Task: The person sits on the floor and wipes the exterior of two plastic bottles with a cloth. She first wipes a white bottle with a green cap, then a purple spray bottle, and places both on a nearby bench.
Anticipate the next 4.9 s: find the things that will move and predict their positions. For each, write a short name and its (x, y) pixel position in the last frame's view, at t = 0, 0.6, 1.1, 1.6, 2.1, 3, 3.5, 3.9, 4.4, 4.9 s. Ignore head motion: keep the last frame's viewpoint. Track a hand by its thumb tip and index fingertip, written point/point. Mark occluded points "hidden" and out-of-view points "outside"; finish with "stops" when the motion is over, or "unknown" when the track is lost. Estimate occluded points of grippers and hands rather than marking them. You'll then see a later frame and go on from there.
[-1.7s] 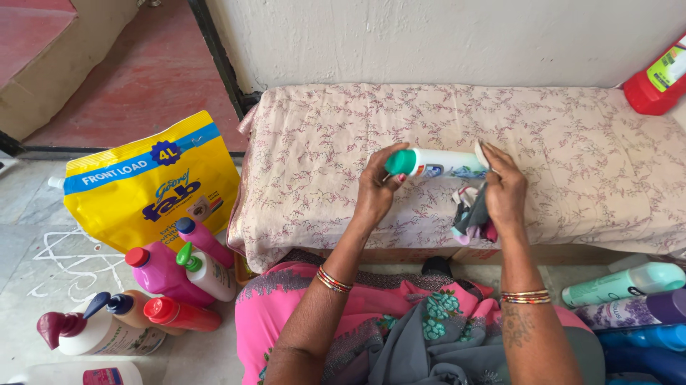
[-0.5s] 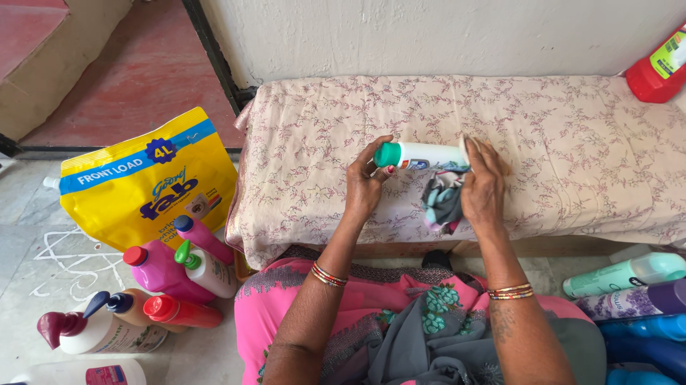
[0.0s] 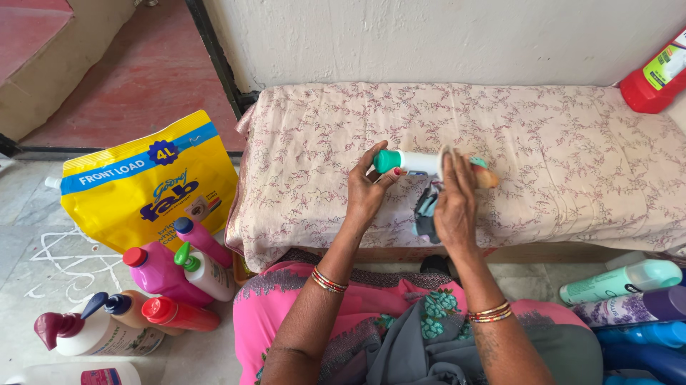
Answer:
multicoloured wiping cloth: (430, 206) (411, 224) (427, 218) (441, 213) (449, 206) (404, 229) (426, 216) (440, 217) (449, 206) (413, 224)
right hand: (448, 185)/(449, 154) (410, 174)/(397, 146) (444, 180)/(433, 152) (471, 191)/(476, 157) (416, 195)/(414, 161) (405, 188)/(397, 158) (432, 168)/(428, 146) (461, 178)/(473, 152) (402, 187)/(405, 156) (399, 171)/(399, 140)

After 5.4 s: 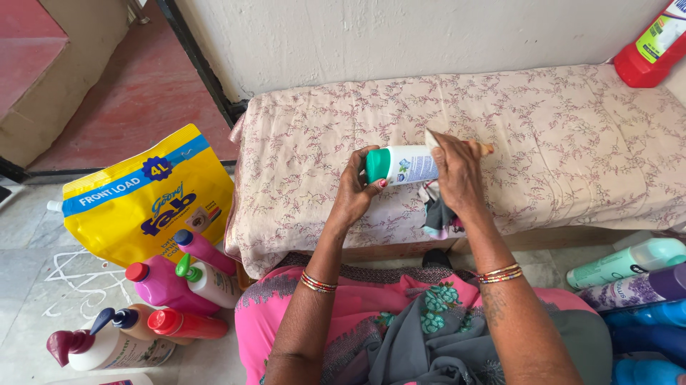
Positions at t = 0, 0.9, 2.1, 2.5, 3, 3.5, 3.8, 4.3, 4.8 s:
white powder bottle with green cap: (418, 164) (426, 163) (418, 161) (415, 159) (415, 155) (417, 159) (418, 155) (383, 163) (407, 159)
multicoloured wiping cloth: (438, 210) (439, 202) (458, 192) (465, 199) (453, 203) (460, 210) (451, 209) (432, 222) (440, 184)
left hand: (388, 183)/(377, 149) (392, 179)/(385, 146) (388, 166)/(373, 150) (370, 158)/(365, 151) (369, 156)/(368, 152) (374, 156)/(369, 146) (389, 163)/(366, 127) (410, 185)/(377, 130) (436, 180)/(405, 119)
right hand: (438, 149)/(431, 134) (392, 178)/(394, 147) (485, 152)/(472, 150) (479, 156)/(474, 133) (456, 160)/(473, 138) (455, 173)/(471, 135) (453, 169)/(463, 148) (419, 180)/(421, 174) (418, 121)/(406, 105)

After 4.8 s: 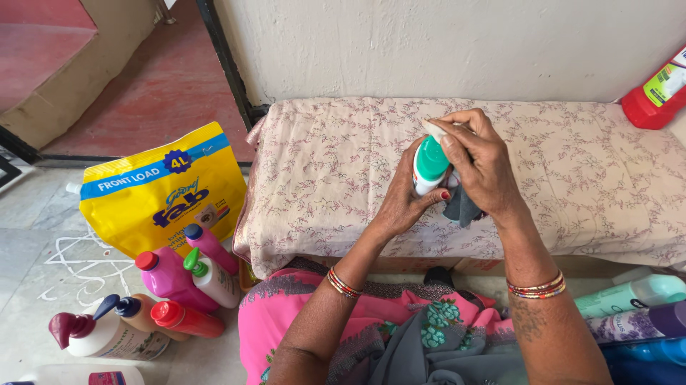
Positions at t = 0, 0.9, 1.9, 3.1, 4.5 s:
white powder bottle with green cap: (428, 174) (433, 160) (435, 165) (409, 170) (504, 183)
multicoloured wiping cloth: (461, 200) (457, 200) (446, 208) (468, 199) (468, 199)
left hand: (454, 196)/(427, 136) (448, 191)/(420, 130) (444, 179)/(414, 143) (410, 184)/(388, 158) (499, 203)/(484, 176)
right hand: (444, 138)/(432, 123) (447, 160)/(474, 137) (460, 149)/(460, 137) (441, 173)/(418, 160) (516, 210)/(513, 187)

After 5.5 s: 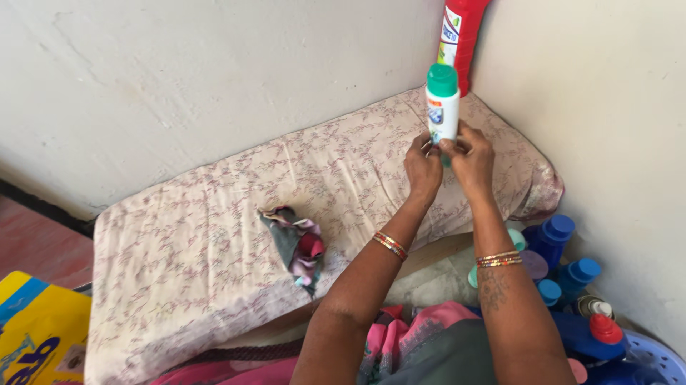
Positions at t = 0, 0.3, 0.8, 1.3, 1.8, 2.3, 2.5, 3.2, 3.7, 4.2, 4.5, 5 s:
white powder bottle with green cap: (443, 115) (483, 78) (485, 62) (485, 64) (476, 65) (442, 61) (431, 51) (432, 49) (410, 79) stops
purple spray can: (530, 265) (530, 265) (530, 265) (530, 265) (530, 265) (530, 265) (530, 265) (530, 265) (530, 265) (530, 265) (530, 265) (487, 284)
left hand: (436, 147)/(429, 132) (472, 126)/(468, 100) (481, 112)/(472, 83) (477, 117)/(470, 84) (473, 116)/(463, 84) (438, 110)/(432, 78) (427, 100)/(420, 70) (430, 99)/(420, 75) (432, 142)/(437, 134) (428, 242)/(432, 214) (419, 314)/(421, 289) (417, 338)/(422, 312)
right hand: (442, 144)/(454, 119) (483, 106)/(490, 86) (485, 91)/(488, 81) (481, 101)/(487, 97) (474, 99)/(486, 84) (443, 97)/(445, 91) (433, 87)/(435, 76) (435, 89)/(444, 71) (436, 138)/(433, 132) (437, 233)/(439, 212) (516, 265)/(539, 249) (478, 287)/(498, 259)

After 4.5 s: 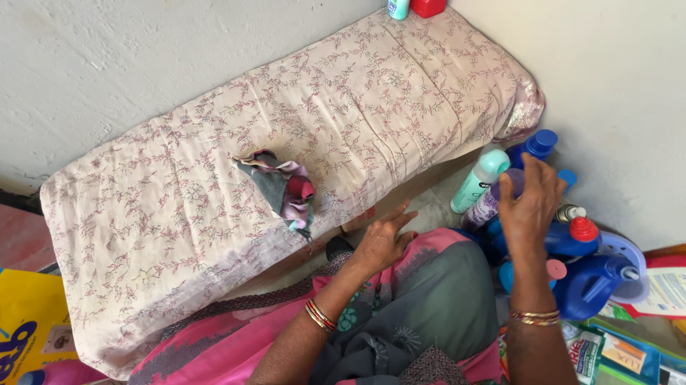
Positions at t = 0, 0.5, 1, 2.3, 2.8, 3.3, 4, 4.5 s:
multicoloured wiping cloth: (280, 189) (280, 189) (280, 189) (196, 198) (182, 205) (248, 148) (228, 168) (199, 156)
purple spray can: (491, 201) (480, 196) (349, 207) (254, 228) (264, 242) (290, 215) (285, 194) (278, 219)
left hand: (412, 239)/(412, 215) (413, 260)/(415, 235) (337, 261)/(293, 202) (200, 235)/(176, 187) (209, 231)/(198, 195) (250, 246)/(212, 178) (258, 240)/(206, 187) (252, 234)/(207, 190)
right hand: (503, 178)/(526, 158) (468, 204)/(488, 173) (314, 248)/(311, 195) (163, 231)/(131, 178) (161, 216)/(150, 195) (226, 144)/(225, 125) (208, 180)/(208, 171) (203, 186)/(192, 156)

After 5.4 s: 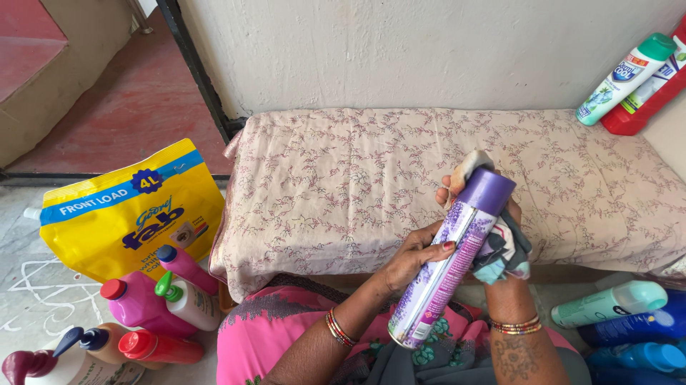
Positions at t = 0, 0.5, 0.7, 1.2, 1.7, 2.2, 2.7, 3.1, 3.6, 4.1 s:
multicoloured wiping cloth: (496, 233) (473, 203) (472, 199) (483, 249) (463, 202) (488, 189) (471, 236) (435, 192) (377, 176) (402, 210)
purple spray can: (450, 258) (439, 244) (433, 242) (425, 239) (416, 237) (433, 239) (447, 221) (405, 189) (409, 187) (398, 183)
left hand: (452, 244)/(466, 230) (457, 237)/(438, 202) (456, 242)/(430, 194) (438, 253)/(444, 203) (437, 252)/(442, 201) (454, 258)/(441, 202) (446, 244)/(439, 196) (397, 210)/(369, 160) (376, 196)/(352, 158) (360, 186)/(341, 159)
right hand: (503, 176)/(464, 182) (486, 197)/(493, 163) (475, 206)/(484, 171) (459, 198)/(457, 192) (462, 201)/(458, 185) (479, 218)/(498, 187) (460, 202)/(463, 161) (396, 214)/(424, 148) (366, 218)/(387, 175) (405, 203)/(413, 176)

